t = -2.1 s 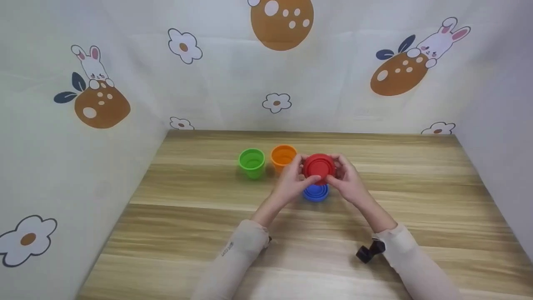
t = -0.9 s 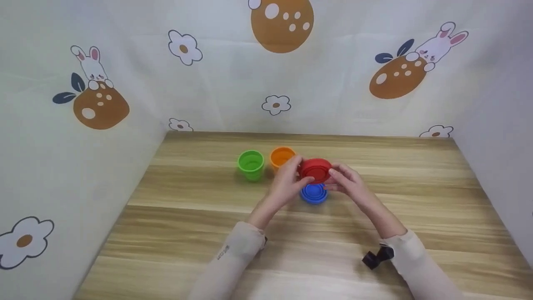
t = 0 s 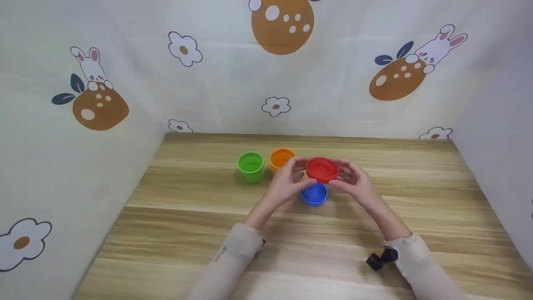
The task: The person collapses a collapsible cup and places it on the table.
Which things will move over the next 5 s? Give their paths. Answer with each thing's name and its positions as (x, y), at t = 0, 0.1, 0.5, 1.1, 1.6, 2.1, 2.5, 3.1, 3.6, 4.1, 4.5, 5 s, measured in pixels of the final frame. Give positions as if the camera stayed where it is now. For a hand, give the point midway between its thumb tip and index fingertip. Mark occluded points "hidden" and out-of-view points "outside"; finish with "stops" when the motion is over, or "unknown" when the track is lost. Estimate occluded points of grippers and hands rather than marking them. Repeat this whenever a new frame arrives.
red collapsible cup: (321, 170) (323, 170) (335, 167) (343, 171) (343, 174) (338, 176) stops
left hand: (310, 171) (312, 171) (325, 167) (328, 173) (327, 176) (325, 174) (325, 169) (321, 160) (303, 152) (284, 147) (280, 149) (278, 151)
right hand: (329, 173) (331, 172) (341, 171) (350, 176) (349, 178) (350, 176) (351, 173) (343, 169) (335, 168) (319, 166) (305, 165) (294, 164)

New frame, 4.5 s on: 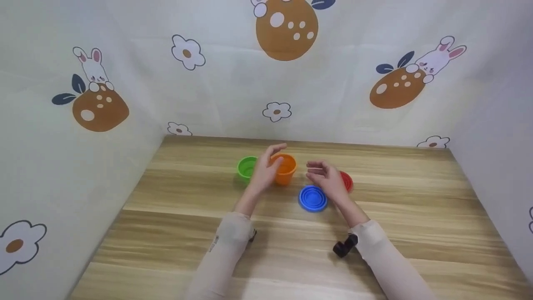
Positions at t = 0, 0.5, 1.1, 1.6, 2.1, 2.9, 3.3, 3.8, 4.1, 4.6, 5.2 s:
orange collapsible cup: (284, 168) (284, 168) (292, 172) (303, 182) (310, 191) (313, 189) (315, 186) (310, 184) (314, 186) (313, 182) (313, 178)
left hand: (281, 154) (279, 156) (283, 166) (298, 175) (305, 186) (305, 181) (305, 181) (299, 181) (302, 180) (302, 177) (301, 174)
right hand: (305, 171) (294, 170) (299, 167) (310, 170) (311, 184) (317, 182) (316, 180) (316, 182) (316, 179) (317, 176) (320, 175)

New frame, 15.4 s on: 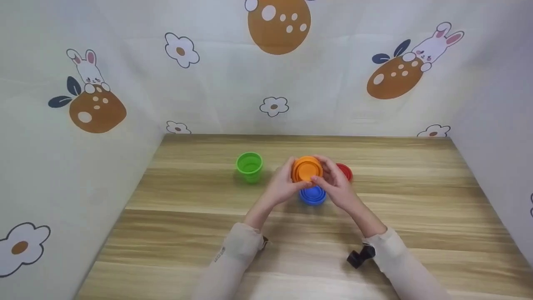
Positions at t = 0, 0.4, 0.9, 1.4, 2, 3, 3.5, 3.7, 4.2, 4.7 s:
left hand: (305, 176) (304, 173) (299, 172) (299, 169) (300, 167) (296, 171) (294, 170) (292, 170) (295, 166) (288, 156)

